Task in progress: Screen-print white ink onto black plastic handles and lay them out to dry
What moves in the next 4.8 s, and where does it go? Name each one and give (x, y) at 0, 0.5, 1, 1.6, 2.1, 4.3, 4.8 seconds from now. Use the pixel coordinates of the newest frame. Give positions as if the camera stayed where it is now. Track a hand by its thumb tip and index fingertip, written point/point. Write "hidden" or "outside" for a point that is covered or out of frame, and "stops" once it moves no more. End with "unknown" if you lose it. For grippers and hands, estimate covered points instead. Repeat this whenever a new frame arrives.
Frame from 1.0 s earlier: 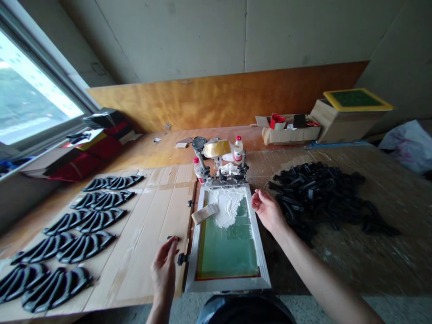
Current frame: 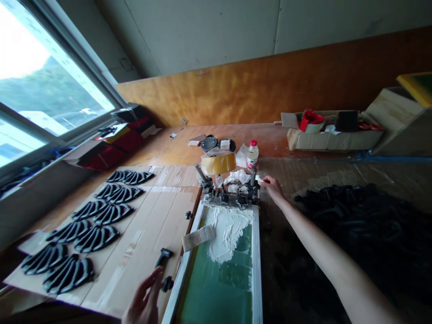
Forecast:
crumpled white tissue: (261, 181) (231, 285) (202, 287) (190, 297) (187, 287) (240, 301) outside
clear solvent bottle with red cap: (203, 178) (203, 178) (203, 178) (203, 178) (203, 178) (169, 229) (204, 283)
right hand: (259, 182)/(262, 185) (241, 302)/(240, 299) outside/(232, 284) outside/(219, 298) (192, 300)/(201, 284) (245, 300)/(247, 291) outside/(249, 323)

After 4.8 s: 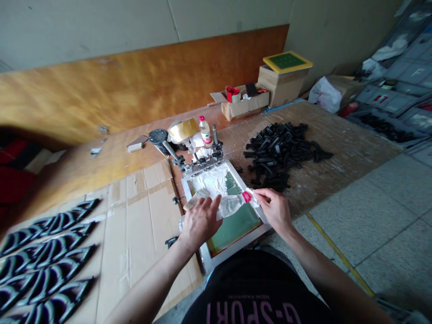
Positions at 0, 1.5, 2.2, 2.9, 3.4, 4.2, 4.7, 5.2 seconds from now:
crumpled white tissue: (254, 198) (256, 199) (254, 201) (244, 199) (240, 196) (217, 190) (237, 178) (213, 195)
clear solvent bottle with red cap: (219, 207) (219, 207) (217, 211) (157, 163) (166, 163) stops
left hand: (218, 217)/(219, 197) (214, 212)/(221, 197) (214, 218)/(217, 200) (167, 162)/(158, 160) (174, 167)/(158, 162) (235, 218)/(230, 192) (215, 209)/(221, 185) (217, 216)/(225, 184)
right hand: (256, 194)/(253, 193) (258, 195)/(256, 196) (256, 197)/(257, 196) (248, 192)/(249, 192) (244, 190)/(245, 190) (222, 187)/(216, 190) (241, 174)/(238, 177) (219, 196)/(212, 197)

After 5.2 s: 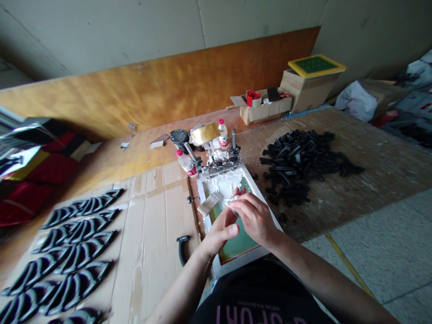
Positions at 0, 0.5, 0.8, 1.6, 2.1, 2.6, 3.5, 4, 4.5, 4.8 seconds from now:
crumpled white tissue: (230, 202) (236, 190) (249, 181) (241, 191) (237, 195) (233, 196) (236, 197) (235, 194) (236, 199) (236, 198)
left hand: (235, 227)/(243, 193) (250, 236)/(251, 202) (226, 225)/(243, 192) (225, 212)/(219, 184) (238, 201)/(237, 202) (219, 193)/(219, 198) (229, 200)/(222, 193) (232, 206)/(230, 194) (229, 205)/(226, 192) (246, 217)/(245, 203)
right hand: (236, 205)/(229, 205) (239, 199)/(232, 203) (253, 182)/(250, 185) (242, 194)/(242, 197) (243, 191)/(249, 193) (246, 191)/(250, 188) (241, 192)/(238, 181) (243, 188)/(243, 177) (239, 195)/(239, 196) (235, 196)/(237, 197)

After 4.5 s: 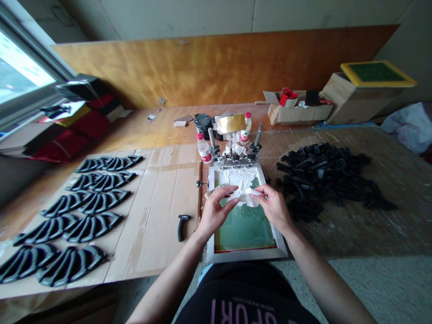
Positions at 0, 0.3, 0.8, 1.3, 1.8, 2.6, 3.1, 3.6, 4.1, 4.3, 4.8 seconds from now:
crumpled white tissue: (247, 197) (249, 197) (261, 189) (254, 194) (269, 183) (245, 199) (255, 191) (255, 205) (239, 198) (255, 196) (249, 207)
left hand: (240, 201)/(239, 188) (253, 218)/(255, 204) (257, 235)/(259, 200) (265, 241)/(262, 205) (248, 240)/(239, 183) (217, 205)/(222, 176) (242, 199)/(242, 184) (253, 197)/(249, 200) (234, 191)/(232, 195) (257, 203)/(257, 196) (248, 199)/(254, 207)
right hand: (251, 195)/(251, 195) (248, 194)/(250, 196) (262, 183)/(264, 186) (253, 190)/(252, 195) (268, 178)/(267, 181) (246, 194)/(243, 194) (257, 188)/(261, 189) (251, 195)/(253, 198) (288, 178)/(277, 190) (279, 180)/(268, 192) (269, 208)/(253, 199)

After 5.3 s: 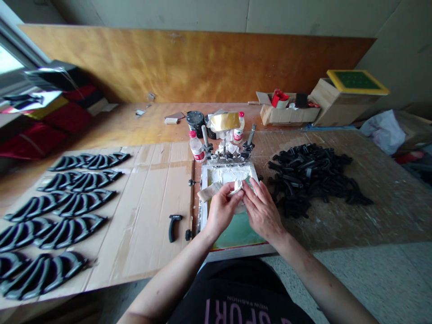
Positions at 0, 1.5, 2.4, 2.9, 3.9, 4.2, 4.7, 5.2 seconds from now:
crumpled white tissue: (238, 187) (242, 209) (248, 193) (245, 202) (223, 195) (245, 191) (231, 191) (239, 195)
small wooden squeegee: (209, 192) (209, 192) (209, 192) (210, 190) (227, 186) (226, 190) (225, 196) (222, 189)
left hand: (246, 193)/(244, 187) (247, 198)/(251, 199) (247, 202)/(248, 189) (213, 196)/(210, 186) (223, 192)/(222, 196) (227, 195)/(221, 196) (226, 200)/(225, 199) (217, 189)/(215, 190)
right hand: (248, 205)/(235, 192) (258, 214)/(248, 192) (253, 196)/(250, 196) (247, 196)/(249, 195) (229, 196)/(221, 195) (249, 187)/(242, 186) (233, 191)/(225, 191) (241, 192)/(236, 192)

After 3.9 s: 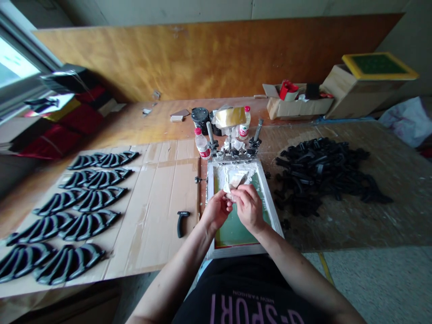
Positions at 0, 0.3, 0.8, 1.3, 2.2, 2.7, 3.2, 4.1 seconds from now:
crumpled white tissue: (229, 193) (252, 190) (237, 189) (246, 194) (218, 200) (34, 277) hidden hidden
small wooden squeegee: (234, 184) (233, 188) (231, 194) (228, 186) (219, 184) stops
left hand: (229, 190)/(228, 194) (233, 193)/(227, 194) (232, 198)/(231, 197) (223, 186)/(221, 188) (219, 211)/(220, 206) (30, 282)/(39, 279) unknown
right hand: (235, 194)/(227, 194) (256, 186)/(249, 184) (239, 189)/(232, 189) (247, 190)/(243, 191) (223, 197)/(225, 192) (145, 235)/(156, 225) (174, 214)/(179, 225) (261, 218)/(259, 213)

